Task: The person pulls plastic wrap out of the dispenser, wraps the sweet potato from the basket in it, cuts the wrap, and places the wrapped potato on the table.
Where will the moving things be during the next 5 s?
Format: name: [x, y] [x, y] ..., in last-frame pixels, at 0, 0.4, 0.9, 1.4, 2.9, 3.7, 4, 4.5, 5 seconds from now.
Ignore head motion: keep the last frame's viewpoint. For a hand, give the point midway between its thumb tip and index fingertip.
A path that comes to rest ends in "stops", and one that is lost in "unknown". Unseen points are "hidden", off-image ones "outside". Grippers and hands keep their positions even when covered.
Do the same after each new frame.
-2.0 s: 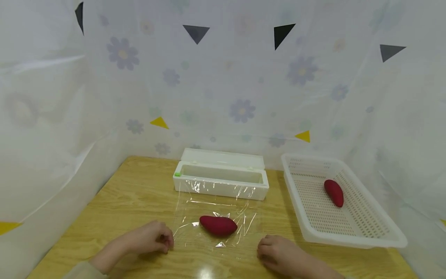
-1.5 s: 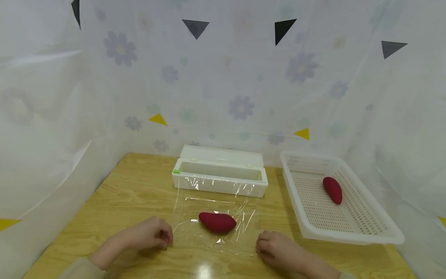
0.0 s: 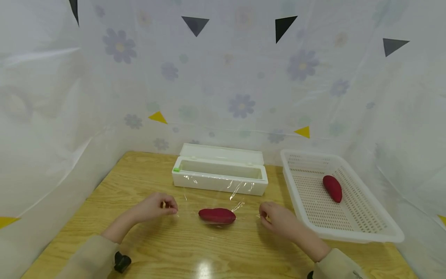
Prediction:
red sweet potato: [217, 216] [217, 216] [217, 216] [217, 216] [217, 216] [218, 214] [218, 213] [218, 209] [219, 206]
left hand: [179, 212] [179, 211] [180, 211] [181, 210] [212, 220] [215, 215] [215, 214] [216, 208] [214, 205]
right hand: [264, 218] [263, 220] [261, 222] [235, 212] [224, 210] [223, 215] [224, 215] [226, 209] [228, 206]

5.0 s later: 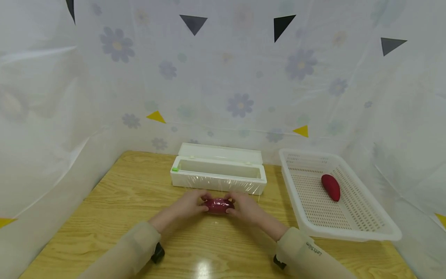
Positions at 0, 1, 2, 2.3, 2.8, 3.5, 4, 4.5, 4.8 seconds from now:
red sweet potato: [217, 205] [218, 199] [218, 195] [217, 192] [217, 192] [216, 193] [216, 193] [216, 193] [211, 196]
left hand: [213, 204] [214, 195] [212, 196] [211, 193] [207, 188] [185, 167] stops
right hand: [227, 205] [227, 199] [227, 194] [226, 193] [227, 193] [227, 193] [227, 193] [229, 193] [223, 188]

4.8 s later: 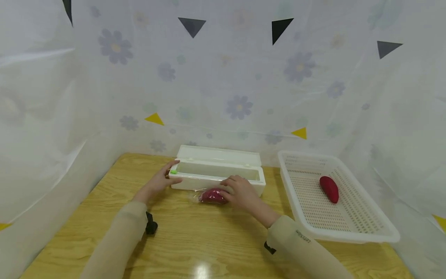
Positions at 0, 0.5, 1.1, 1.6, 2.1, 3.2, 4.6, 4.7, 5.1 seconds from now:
green slide cutter: [173, 172] [173, 172] [173, 172] [172, 173] [174, 173] [178, 174] [192, 175] [193, 175] [200, 175]
right hand: [222, 190] [196, 173] [181, 167] [175, 171] [174, 173] [181, 175] [195, 176] [196, 176] [202, 176]

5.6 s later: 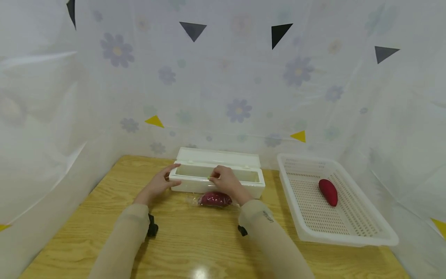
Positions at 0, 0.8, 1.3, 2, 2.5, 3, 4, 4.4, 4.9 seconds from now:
green slide cutter: [210, 178] [218, 178] [227, 179] [237, 180] [241, 180] [240, 179] [247, 181] [253, 181] [254, 181]
right hand: [212, 180] [221, 180] [229, 181] [239, 181] [242, 182] [240, 180] [247, 181] [253, 182] [256, 182]

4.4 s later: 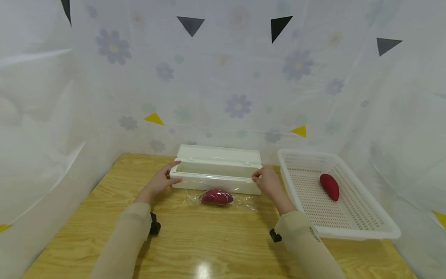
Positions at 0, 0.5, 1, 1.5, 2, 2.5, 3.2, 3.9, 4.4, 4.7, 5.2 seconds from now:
red sweet potato: [217, 197] [217, 197] [217, 197] [217, 197] [217, 197] [217, 197] [216, 198] [216, 205] [217, 208] stops
clear plastic wrap sheet: [219, 195] [219, 195] [219, 195] [219, 195] [219, 195] [217, 192] [216, 193] [217, 205] [217, 209] [216, 212] [212, 215]
left hand: [183, 170] [183, 170] [183, 169] [183, 169] [182, 169] [180, 174] [181, 182] [182, 205] [182, 225] [183, 233] [184, 237]
right hand: [254, 179] [257, 179] [261, 178] [256, 180] [255, 180] [255, 182] [255, 183] [261, 199] [265, 208] [259, 202] [225, 204]

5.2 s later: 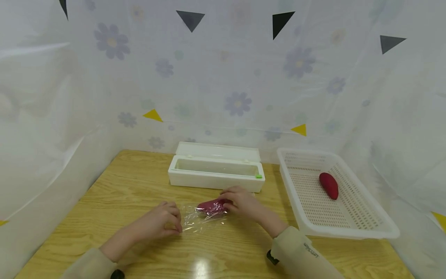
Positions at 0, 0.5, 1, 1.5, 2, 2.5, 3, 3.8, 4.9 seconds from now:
red sweet potato: [215, 207] [215, 206] [215, 206] [216, 206] [219, 211] [222, 210] [223, 212] [222, 212] [220, 217]
clear plastic wrap sheet: [210, 213] [212, 213] [216, 211] [218, 210] [220, 215] [222, 213] [223, 215] [222, 213] [220, 217]
left hand: [182, 235] [181, 234] [208, 209] [215, 209] [218, 212] [223, 213] [224, 215] [223, 216] [217, 213]
right hand: [223, 202] [221, 203] [221, 203] [222, 204] [226, 209] [226, 209] [227, 213] [228, 214] [229, 218]

